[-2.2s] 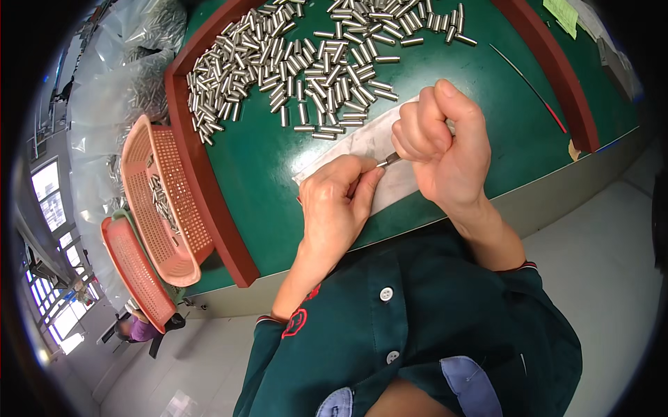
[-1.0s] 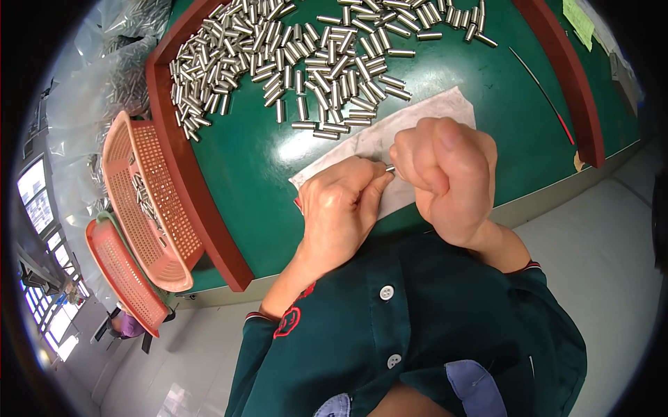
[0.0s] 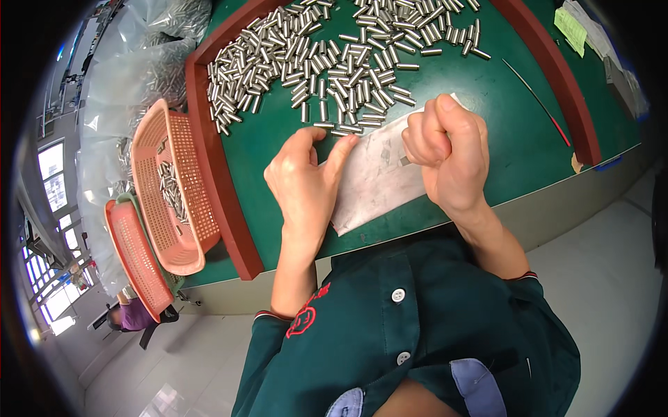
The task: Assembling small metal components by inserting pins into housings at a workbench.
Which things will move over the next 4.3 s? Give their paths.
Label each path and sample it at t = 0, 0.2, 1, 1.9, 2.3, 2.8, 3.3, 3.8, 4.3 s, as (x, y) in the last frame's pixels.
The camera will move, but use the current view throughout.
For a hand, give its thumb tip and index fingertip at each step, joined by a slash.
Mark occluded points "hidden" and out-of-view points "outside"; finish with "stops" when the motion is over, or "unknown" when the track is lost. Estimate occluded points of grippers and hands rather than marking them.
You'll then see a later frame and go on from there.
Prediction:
small steel cylinder: (341, 133) (341, 136) (384, 170) (388, 169) (389, 169) (337, 161) hidden hidden hidden
small steel cylinder: (324, 125) (324, 125) (324, 125) (324, 125) (324, 125) (324, 125) (326, 130) (384, 169) (387, 169)
left hand: (343, 143)/(319, 143) (348, 143)/(321, 141) (381, 177)/(376, 172) (381, 177)/(376, 177) (382, 179)/(377, 178) (330, 166)/(338, 163) (319, 138)/(312, 135) (380, 175)/(372, 170) (379, 176)/(373, 175)
right hand: (443, 96)/(445, 153) (445, 95)/(446, 152) (445, 97)/(449, 153) (439, 95)/(442, 153) (419, 105)/(426, 166) (434, 101)/(440, 152) (435, 97)/(439, 152) (448, 97)/(449, 153) (452, 95)/(452, 149)

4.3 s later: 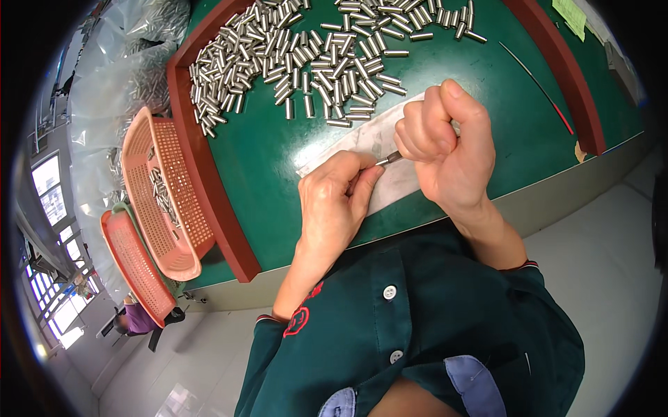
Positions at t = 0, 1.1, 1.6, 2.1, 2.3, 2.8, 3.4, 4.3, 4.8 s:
small steel cylinder: (289, 108) (289, 108) (289, 108) (289, 113) (368, 159) (383, 161) (383, 161) (308, 150) hidden
left hand: (373, 171)/(366, 170) (357, 171)/(350, 169) (154, 215)/(145, 217) (292, 120)/(282, 123) (356, 163)/(351, 159) (374, 169)/(367, 168) (375, 170)/(368, 168) (312, 152)/(311, 138) (341, 141)/(337, 135)
right hand: (447, 83)/(449, 142) (409, 98)/(417, 156) (422, 95)/(427, 152) (430, 97)/(434, 154) (434, 91)/(435, 150) (446, 85)/(449, 146) (425, 89)/(435, 149) (424, 91)/(434, 146) unknown

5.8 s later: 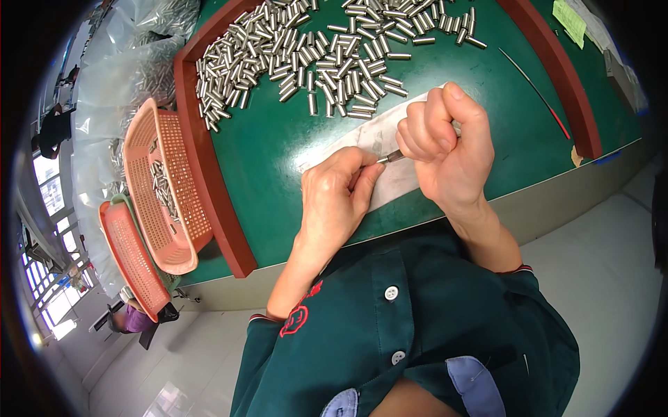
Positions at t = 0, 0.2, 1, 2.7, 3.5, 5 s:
left hand: (372, 168)/(365, 168) (374, 168)/(366, 168) (372, 166)/(367, 166) (375, 162)/(362, 153) (370, 162)/(367, 158) (350, 119)/(350, 110)
right hand: (446, 86)/(450, 143) (442, 85)/(446, 144) (402, 112)/(408, 163) (443, 82)/(445, 142) unknown

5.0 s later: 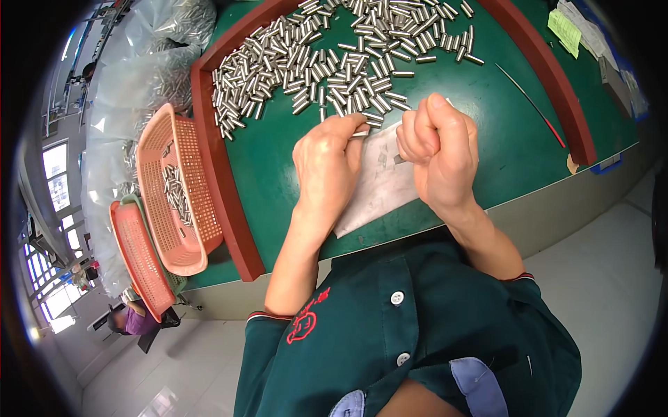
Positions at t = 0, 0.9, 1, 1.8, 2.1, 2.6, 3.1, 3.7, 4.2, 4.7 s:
flat metal hand tool: (399, 158) (404, 158) (403, 159) (397, 158) (392, 156) (415, 156) (436, 155) (436, 157) (432, 154) hidden
small steel cylinder: (360, 133) (389, 164) (388, 164) (389, 165) (390, 167) (389, 169) (349, 160) hidden hidden hidden
left hand: (358, 132)/(358, 124) (378, 171)/(372, 169) (379, 172)/(372, 169) (377, 174)/(370, 173) (378, 175)/(371, 175) (378, 174)/(372, 175) (353, 172)/(352, 160) (398, 126)/(377, 128) (158, 198)/(153, 199) (312, 117)/(301, 116)
right hand: (429, 102)/(434, 148) (445, 90)/(447, 141) (444, 90)/(446, 142) (434, 93)/(442, 148) (434, 93)/(437, 149) (412, 115)/(418, 167) (500, 109)/(486, 157) (490, 106)/(478, 153) (488, 105)/(481, 153) unknown

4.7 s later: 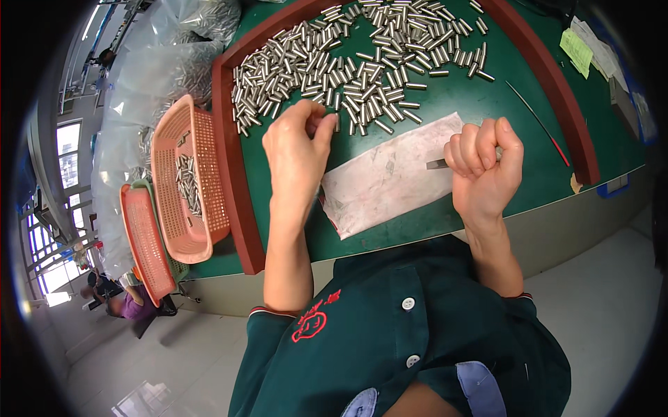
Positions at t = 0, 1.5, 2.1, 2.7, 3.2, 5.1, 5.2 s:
small steel cylinder: (336, 122) (408, 173) (409, 174) (408, 177) hidden hidden hidden
small steel cylinder: (383, 126) (383, 126) (383, 126) (383, 126) (383, 126) (406, 173) (406, 173)
left hand: (327, 120)/(317, 119) (397, 181)/(397, 174) (397, 181)/(398, 175) (397, 185)/(398, 177) (397, 181)/(398, 175) (397, 181)/(387, 180) (398, 181)/(388, 178)

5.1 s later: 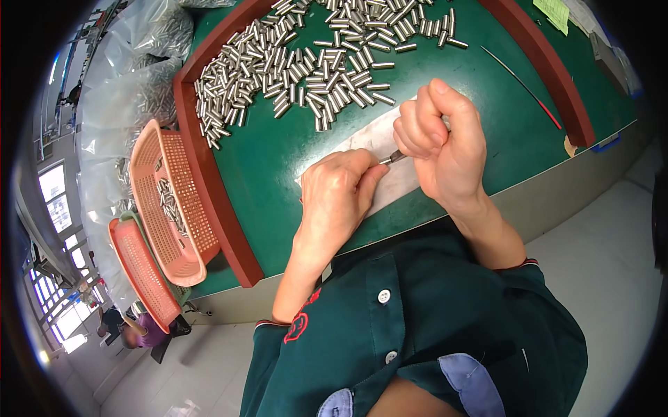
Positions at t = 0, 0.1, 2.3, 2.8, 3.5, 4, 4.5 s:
left hand: (378, 170)/(367, 171) (379, 170)/(367, 168) (377, 173)/(361, 177) (378, 173)/(362, 176) (378, 176)/(364, 179) (377, 173)/(366, 172) (299, 122)/(309, 135)

